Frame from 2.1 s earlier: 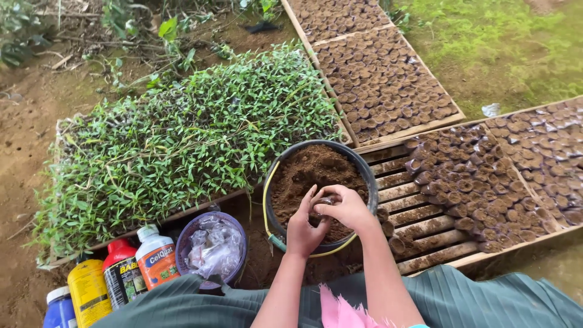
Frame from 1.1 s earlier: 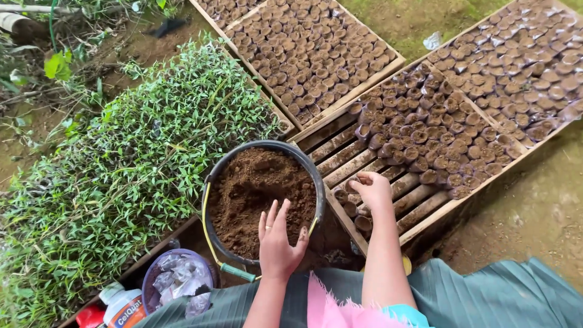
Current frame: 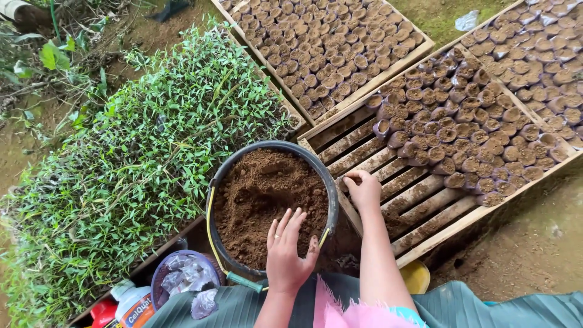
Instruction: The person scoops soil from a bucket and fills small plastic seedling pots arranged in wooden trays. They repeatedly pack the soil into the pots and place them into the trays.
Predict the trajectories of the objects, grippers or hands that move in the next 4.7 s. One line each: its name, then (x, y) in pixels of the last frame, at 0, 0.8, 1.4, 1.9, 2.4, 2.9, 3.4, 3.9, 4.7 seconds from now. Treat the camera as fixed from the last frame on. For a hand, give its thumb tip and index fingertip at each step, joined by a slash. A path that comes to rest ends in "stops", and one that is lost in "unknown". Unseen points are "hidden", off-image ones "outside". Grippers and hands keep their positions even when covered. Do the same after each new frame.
small plastic seedling pot: (352, 181) (350, 181) (347, 183) (346, 183) (357, 230) stops
left hand: (313, 238)/(305, 215) (312, 238)/(307, 216) (311, 240)/(310, 218) (310, 241)/(312, 222) (309, 244)/(311, 223) (255, 257)/(250, 242) (226, 284)/(220, 269) (225, 267)/(215, 251) (274, 269)/(274, 259)
right hand: (345, 178)/(345, 177) (342, 186)/(344, 177) (347, 178)/(346, 176) (344, 185)/(345, 178) (356, 165)/(346, 156) (232, 233)/(238, 232) (176, 284)/(169, 281) (198, 250)/(192, 247) (166, 241)/(182, 241)

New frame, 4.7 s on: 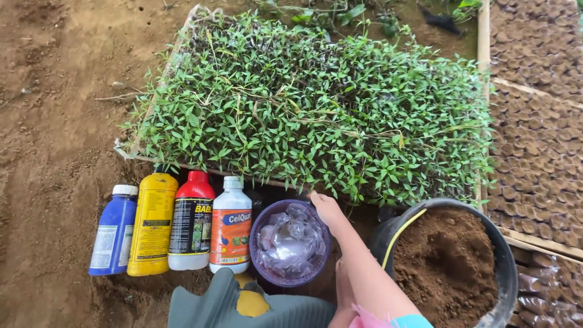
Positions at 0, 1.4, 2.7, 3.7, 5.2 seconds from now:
small plastic seedling pot: hidden (449, 254) (447, 267) (448, 272) (451, 274)
left hand: (363, 299)/(367, 289) (454, 263)/(446, 267) (441, 272)/(451, 270) (437, 277)/(451, 276) (443, 278)/(455, 276)
right hand: (309, 191)/(308, 198) (442, 303)/(456, 283) (460, 276)/(457, 262) (467, 291)/(461, 275) (467, 286)/(464, 272)

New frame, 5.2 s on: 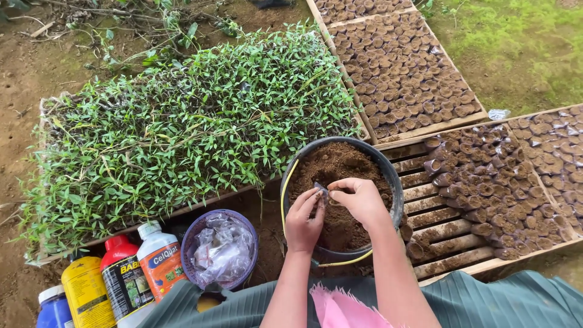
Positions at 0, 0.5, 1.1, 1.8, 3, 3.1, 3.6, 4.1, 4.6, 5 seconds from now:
right hand: (333, 194)/(332, 184) (329, 194)/(321, 185) (331, 211)/(326, 204) (329, 197)/(319, 185) (319, 201)/(321, 193) (318, 200)/(319, 194) (309, 191)/(306, 187) (330, 190)/(324, 186) (319, 210)/(320, 200) (329, 196)/(329, 187)

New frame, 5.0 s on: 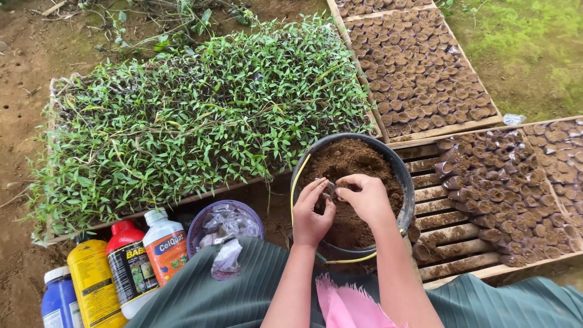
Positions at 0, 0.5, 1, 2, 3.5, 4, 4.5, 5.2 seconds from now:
left hand: (327, 199)/(329, 183) (328, 198)/(325, 182) (328, 197)/(324, 181) (326, 197)/(321, 179) (338, 208)/(335, 201) (338, 201)/(326, 198) (336, 198)/(332, 191) (333, 202)/(334, 191)
right hand: (340, 192)/(340, 183) (340, 187)/(335, 177) (331, 209)/(329, 202) (344, 187)/(332, 174) (343, 190)/(341, 181) (337, 205)/(335, 190) (340, 209)/(336, 203) (347, 193)/(333, 185)

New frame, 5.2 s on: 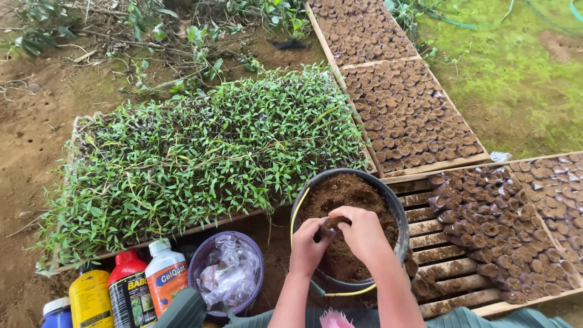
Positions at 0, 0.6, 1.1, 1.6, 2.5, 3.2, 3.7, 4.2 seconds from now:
left hand: (331, 233)/(331, 223) (332, 230)/(331, 217) (329, 233)/(330, 216) (330, 234)/(328, 216) (324, 227)/(329, 218) (324, 224)/(321, 210) (328, 227)/(329, 214) (328, 230)/(329, 214)
right hand: (343, 225)/(329, 217) (334, 243)/(328, 236) (356, 225)/(338, 221) (349, 226)/(333, 226) (360, 227)/(346, 227) (329, 243)/(325, 235) (339, 219)/(338, 207) (344, 215)/(344, 199)

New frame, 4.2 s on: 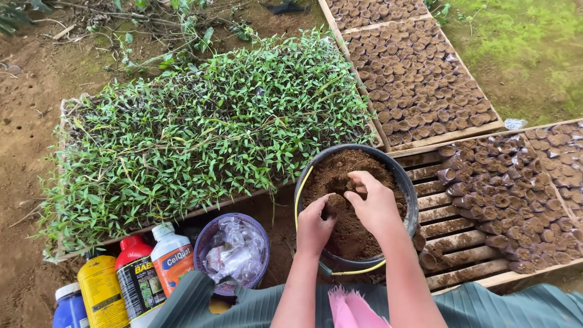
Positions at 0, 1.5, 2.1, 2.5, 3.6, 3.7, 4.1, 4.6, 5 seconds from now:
right hand: (350, 194)/(349, 177) (334, 224)/(339, 219) (350, 203)/(343, 195) (350, 201)/(341, 190) (337, 210)/(339, 197) (336, 211)/(338, 198) (333, 197)/(338, 194) (331, 213)/(341, 190) (330, 213)/(336, 194)

